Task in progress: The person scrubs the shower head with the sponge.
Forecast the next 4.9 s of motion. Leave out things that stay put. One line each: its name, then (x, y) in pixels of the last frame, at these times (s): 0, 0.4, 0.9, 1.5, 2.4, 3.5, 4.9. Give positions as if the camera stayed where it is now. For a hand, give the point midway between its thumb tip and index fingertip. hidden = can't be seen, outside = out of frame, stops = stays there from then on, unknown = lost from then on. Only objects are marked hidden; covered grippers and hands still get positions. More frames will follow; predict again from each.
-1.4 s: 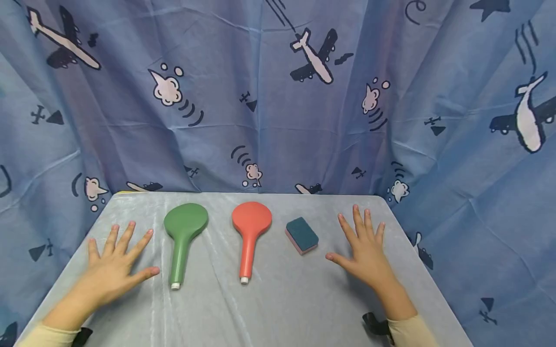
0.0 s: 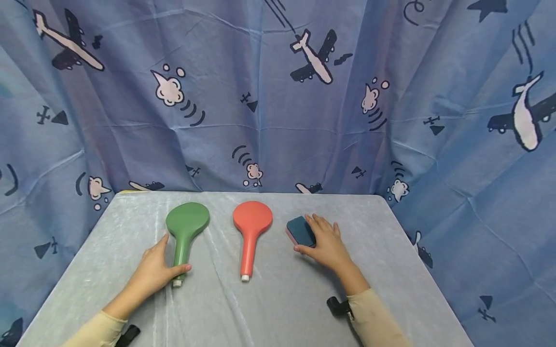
green shower head: (186, 230) (183, 230) (182, 229) (179, 223) (215, 216) (253, 211) (252, 224)
blue and pink sponge: (301, 232) (300, 232) (299, 232) (305, 227) (300, 216) (298, 205) (276, 224)
left hand: (189, 249) (188, 250) (186, 253) (179, 249) (206, 247) (245, 248) (246, 245)
right hand: (309, 230) (307, 233) (308, 235) (316, 228) (309, 221) (308, 217) (291, 229)

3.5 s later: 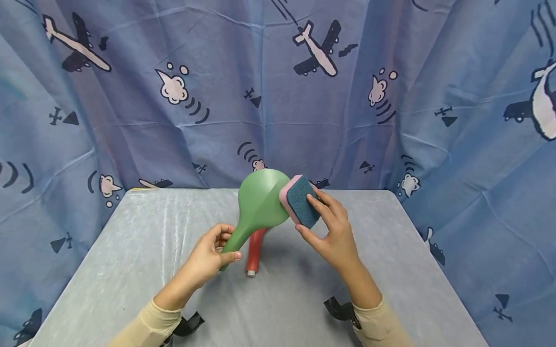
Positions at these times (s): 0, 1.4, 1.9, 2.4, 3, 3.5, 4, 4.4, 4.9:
green shower head: (256, 207) (255, 221) (271, 197) (247, 237) (272, 228) (261, 214) (252, 201) (254, 199) (265, 197)
blue and pink sponge: (301, 201) (277, 220) (275, 221) (273, 223) (300, 204) (290, 211) (271, 224) (266, 225) (265, 227)
right hand: (312, 213) (294, 225) unknown

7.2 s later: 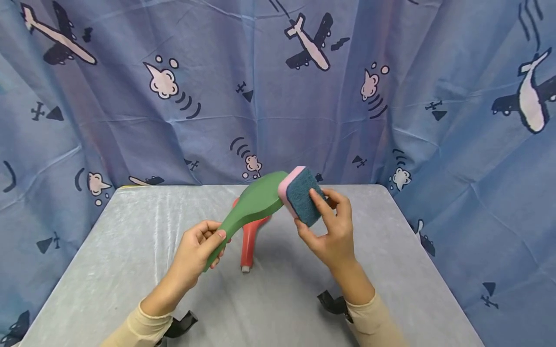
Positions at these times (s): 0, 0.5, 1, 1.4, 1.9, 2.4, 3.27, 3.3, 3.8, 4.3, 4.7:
green shower head: (253, 204) (253, 205) (255, 203) (247, 196) (262, 217) (258, 216) (259, 221) (259, 221) (248, 226) (235, 235) (255, 223)
blue and pink sponge: (301, 195) (304, 193) (303, 195) (297, 194) (302, 193) (306, 202) (308, 201) (306, 202) (275, 219) (263, 228) (285, 212)
right hand: (308, 211) (315, 203) (317, 204) (308, 202) (323, 195) (321, 200) (309, 208) (307, 209) (285, 225) (278, 230) (291, 218)

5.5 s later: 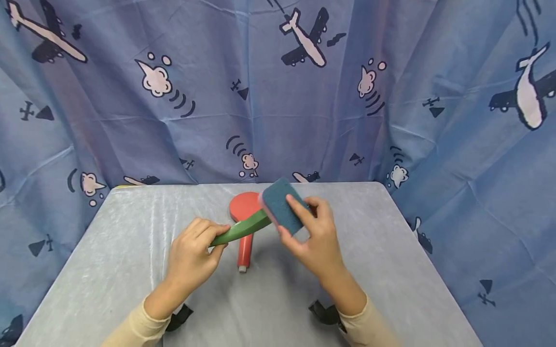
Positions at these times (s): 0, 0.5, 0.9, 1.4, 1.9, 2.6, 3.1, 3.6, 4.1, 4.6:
green shower head: (255, 222) (256, 221) (257, 209) (254, 203) (250, 207) (263, 199) (265, 194) (271, 192) (267, 193) (254, 192)
blue and pink sponge: (284, 206) (298, 197) (311, 188) (308, 194) (286, 207) (258, 230) (263, 224) (267, 217) stops
left hand: (236, 233) (237, 235) (236, 232) (232, 226) (238, 231) (246, 238) (247, 240) (251, 242) (250, 243) (245, 241)
right hand: (294, 212) (312, 202) (325, 193) (321, 203) (300, 219) (276, 237) unknown

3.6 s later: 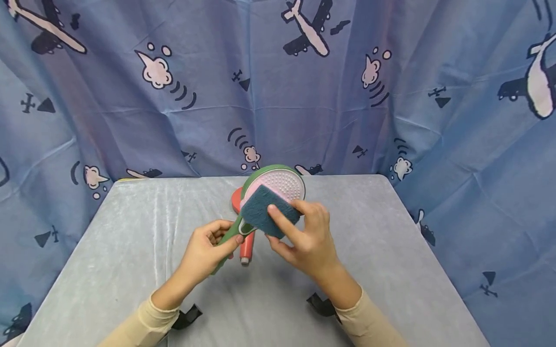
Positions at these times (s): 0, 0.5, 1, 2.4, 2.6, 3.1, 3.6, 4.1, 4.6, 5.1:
green shower head: (273, 185) (269, 186) (256, 184) (250, 199) (251, 199) (249, 196) (243, 191) (238, 186) (232, 183) (240, 192)
blue and pink sponge: (269, 210) (267, 214) (269, 214) (292, 193) (298, 189) (303, 187) (280, 207) (265, 219) (271, 211) (287, 194)
left hand: (253, 235) (252, 235) (248, 234) (242, 231) (242, 230) (240, 229) (236, 225) (233, 223) (234, 221) (250, 230)
right hand: (284, 218) (282, 220) (283, 221) (299, 205) (301, 202) (306, 199) (290, 215) (279, 224) (283, 221) (295, 207)

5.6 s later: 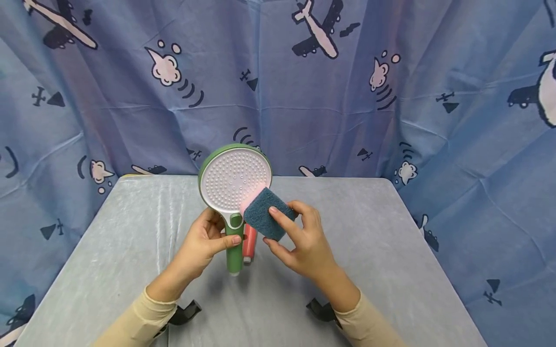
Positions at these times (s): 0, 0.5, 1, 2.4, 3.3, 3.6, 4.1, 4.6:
green shower head: (235, 193) (226, 205) (227, 211) (217, 199) (237, 203) (248, 206) (249, 211) (250, 204)
blue and pink sponge: (268, 213) (262, 219) (263, 219) (270, 211) (278, 205) (295, 193) (279, 208) (284, 201)
left hand: (247, 222) (234, 212) (227, 211) (208, 198) (225, 209) (238, 218) (244, 222) (240, 218)
right hand: (280, 224) (274, 228) (275, 229) (278, 219) (286, 213) (302, 202) (291, 214) (292, 209)

